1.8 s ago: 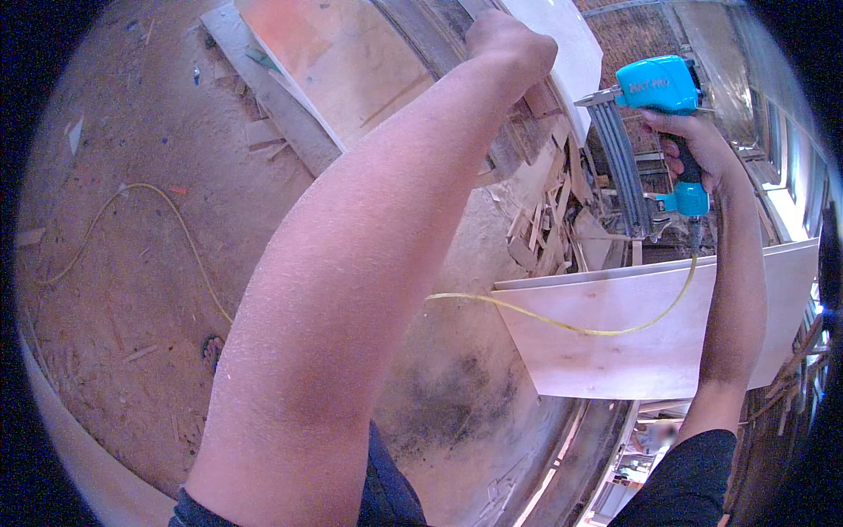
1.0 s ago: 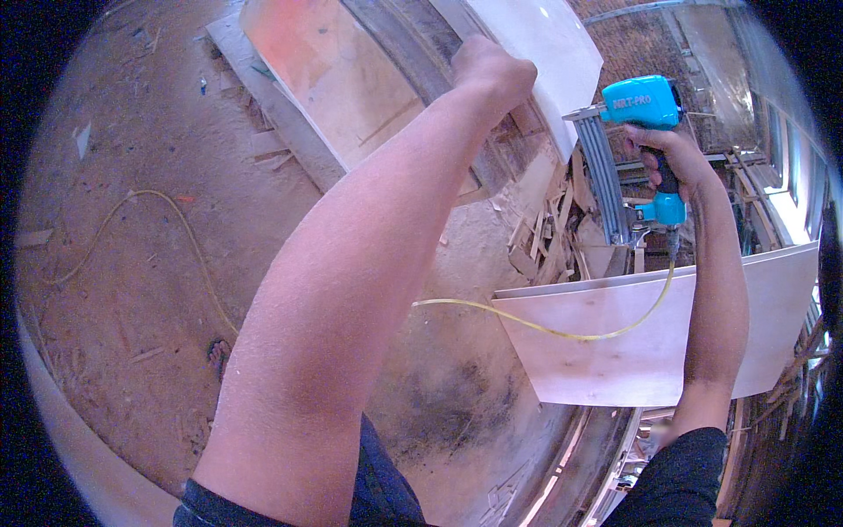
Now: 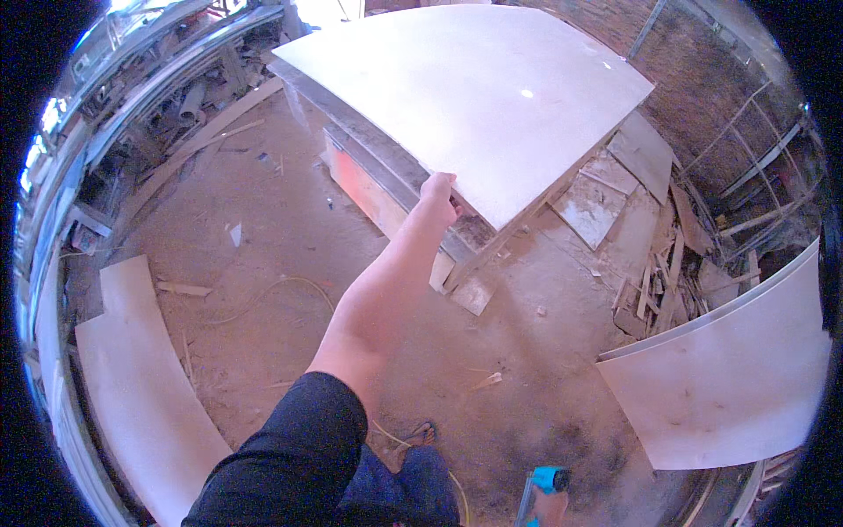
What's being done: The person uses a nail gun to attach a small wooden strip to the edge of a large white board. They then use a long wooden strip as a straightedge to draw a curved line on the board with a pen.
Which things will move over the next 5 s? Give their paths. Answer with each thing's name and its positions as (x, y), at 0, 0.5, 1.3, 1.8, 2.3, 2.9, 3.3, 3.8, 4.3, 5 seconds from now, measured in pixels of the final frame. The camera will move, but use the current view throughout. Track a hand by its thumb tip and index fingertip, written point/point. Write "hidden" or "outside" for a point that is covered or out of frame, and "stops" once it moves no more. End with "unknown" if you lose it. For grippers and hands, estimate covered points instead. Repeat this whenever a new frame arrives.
turquoise pneumatic nail gun: (544, 490) (536, 513) (580, 306) (543, 147) (535, 134) (522, 118) stops
small wooden strip: (461, 202) (433, 193) (236, 293) (232, 248) (250, 204) (327, 123) (342, 117) hidden hidden hidden
large white plywood board: (474, 90) (474, 90) (474, 90) (474, 90) (474, 90) (474, 90) (474, 90) (474, 90) (474, 90) (441, 94)
left hand: (451, 173)/(451, 178) (413, 179)/(423, 183) (228, 286)/(239, 287) (224, 240)/(234, 244) (245, 194)/(253, 198) (320, 118)/(324, 123) (336, 110)/(344, 112) (336, 107)/(347, 105) (340, 103)/(349, 106) (343, 101)/(351, 106)
right hand: (532, 483)/(544, 481) (518, 498)/(525, 496) (571, 343)/(575, 322) (553, 174)/(557, 143) (535, 153)/(539, 130) (384, 146)/(380, 155) (408, 142)/(403, 151) (405, 142)/(400, 152) (406, 140)/(399, 155) (416, 139)/(408, 152)

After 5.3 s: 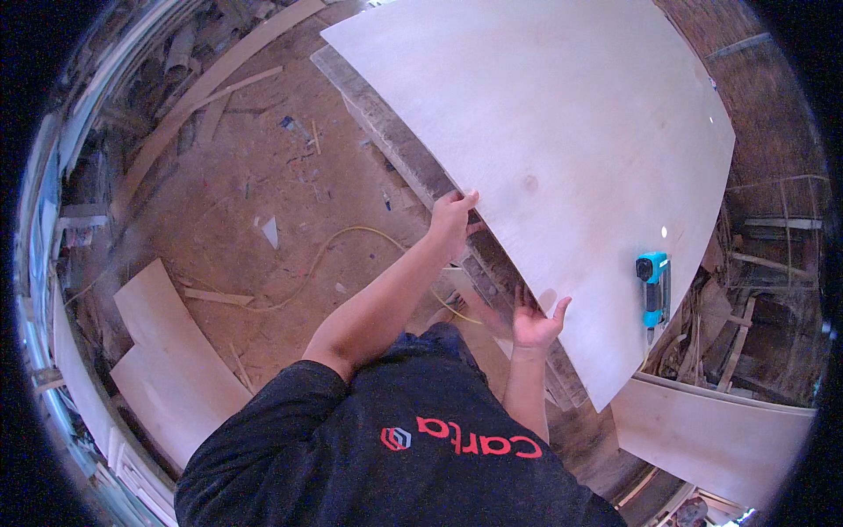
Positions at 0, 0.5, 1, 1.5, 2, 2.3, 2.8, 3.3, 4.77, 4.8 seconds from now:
small wooden strip: hidden hidden (463, 193) (464, 194) (469, 201) (466, 203) (418, 219) (301, 260) (209, 99) (212, 90)
large white plywood board: (573, 165) (572, 162) (583, 157) (587, 157) (586, 143) stops
left hand: (476, 192)/(480, 192) (457, 183)/(479, 178) (465, 194)/(478, 191) (464, 195)/(477, 189) (463, 193)/(477, 190) (462, 195)/(475, 188) (399, 214)/(420, 210) (291, 258)/(302, 251) (206, 96)/(211, 97) (208, 87)/(212, 87)
right hand: (569, 297)/(554, 282) (568, 293)/(558, 282) (571, 292)/(560, 282) (566, 292)/(544, 287) (539, 291)/(523, 298) (544, 288)/(531, 286) (512, 296)/(496, 304) (480, 214)/(485, 206) (429, 33)/(438, 43) (429, 34)/(436, 43)

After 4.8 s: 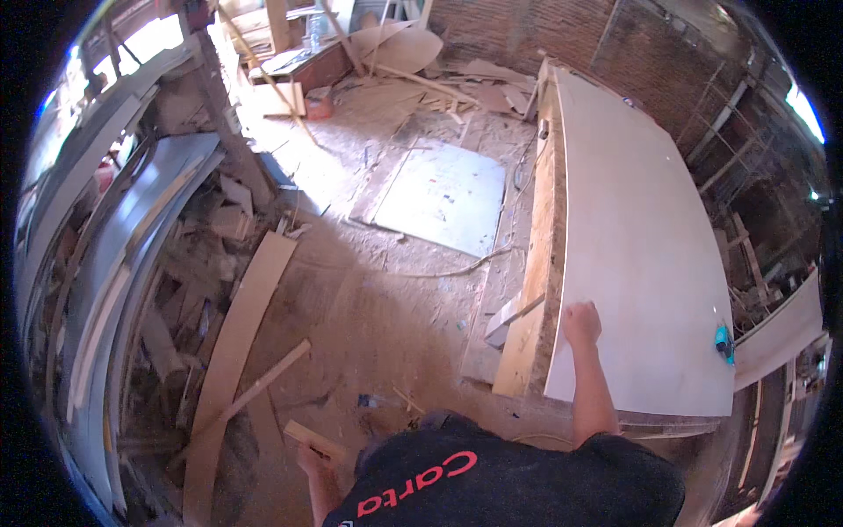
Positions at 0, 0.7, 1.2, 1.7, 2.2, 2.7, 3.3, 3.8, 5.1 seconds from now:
small wooden strip: (315, 440) (336, 243) (406, 134) (479, 116) (546, 89) (544, 92) (546, 78) (551, 83) (554, 80)
large white plywood board: (639, 244) (639, 244) (639, 244) (639, 244) (639, 244) (639, 244) (639, 244) (639, 244) (586, 75)
left hand: (306, 439)/(308, 434) (328, 237)/(330, 238) (399, 136)/(399, 138) (477, 107)/(478, 112) (476, 88)/(476, 92) (509, 79)/(508, 82) (545, 76)/(545, 79) (551, 80)/(553, 84) (554, 78)/(557, 82)
right hand: (567, 308)/(573, 311) (533, 228)/(537, 228) (409, 142)/(414, 142) (475, 123)/(477, 129) (547, 92)/(549, 94) (544, 93)/(547, 97) (547, 79)/(551, 81) (559, 80)/(561, 83) (559, 72)/(564, 79)

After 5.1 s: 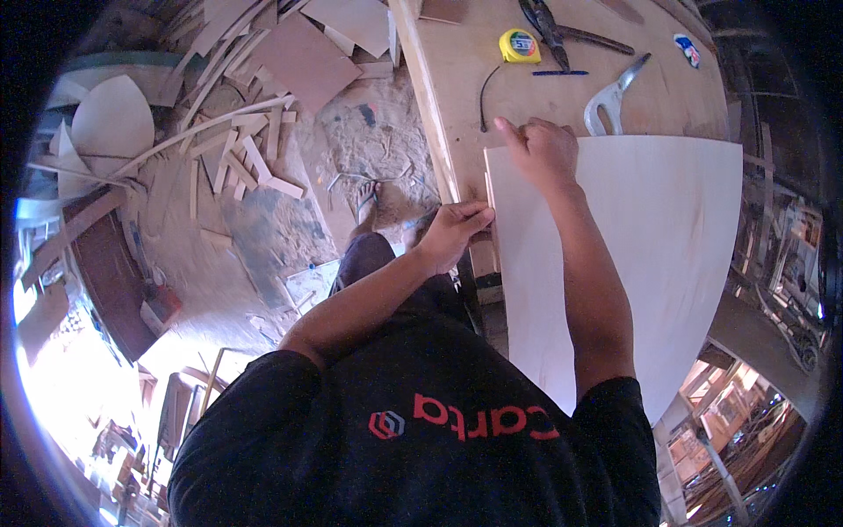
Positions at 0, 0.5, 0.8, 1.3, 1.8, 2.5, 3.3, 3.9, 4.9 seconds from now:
large white plywood board: (626, 257) (622, 248) (623, 246) (616, 246) (613, 254) (608, 264) (607, 262) (607, 262) (596, 275)
right hand: (500, 122)/(527, 144) (498, 126)/(524, 145) (497, 132)/(523, 145) (494, 177)/(527, 160) (488, 173)/(525, 158) (486, 171)/(517, 151) (481, 172)/(518, 155) (483, 174)/(517, 154) (492, 160)/(515, 127)

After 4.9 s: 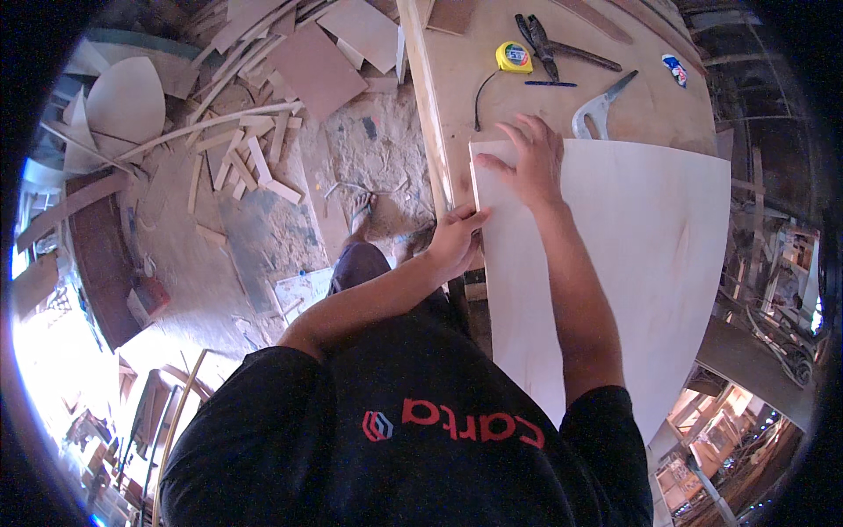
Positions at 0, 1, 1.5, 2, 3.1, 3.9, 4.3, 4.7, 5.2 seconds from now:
small wooden strip: (474, 191) (488, 265) (555, 339) (532, 423) hidden hidden hidden hidden hidden
left hand: (487, 209)/(496, 206) (458, 245)/(462, 228) (550, 280)/(568, 264) (475, 450)/(488, 453) (441, 526)/outside outside outside (551, 512)/(551, 510) (589, 492)/(589, 490)
right hand: (484, 157)/(506, 129) (476, 361)/(483, 358) (353, 421)/(350, 421) (366, 448)/(364, 447) (362, 490)/(358, 488) (407, 502)/(405, 500) outside (494, 508)/(494, 507) (534, 494)/(532, 493)

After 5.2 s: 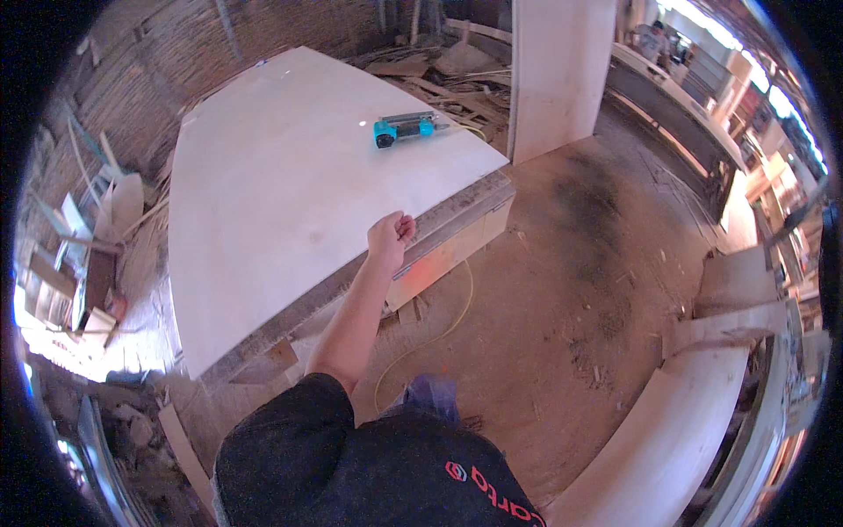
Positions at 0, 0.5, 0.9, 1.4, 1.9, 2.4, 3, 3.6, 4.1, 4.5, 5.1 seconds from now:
turquoise pneumatic nail gun: (403, 129) (403, 129) (392, 138) (433, 135) (522, 136) (516, 324) (384, 465) (259, 478) (227, 485) (235, 462) (134, 348)
left hand: (398, 214)/(403, 217) (398, 147)/(400, 152) (386, 140)/(384, 144) (418, 145)/(413, 148) (517, 173)/(505, 181) (500, 305)/(482, 322) (426, 437)/(409, 434) (512, 505)/(520, 501) outside outside (225, 480)/(229, 482)
right hand: (543, 488)/(541, 490) (603, 394)/(600, 398) (605, 330)/(604, 336) (638, 207)/(638, 209) (544, 172)/(533, 160) (531, 314)/(501, 308) (421, 413)/(376, 418) (302, 436)/(272, 444) (266, 458)/(247, 467) (284, 460)/(261, 451) (162, 366)/(162, 348)

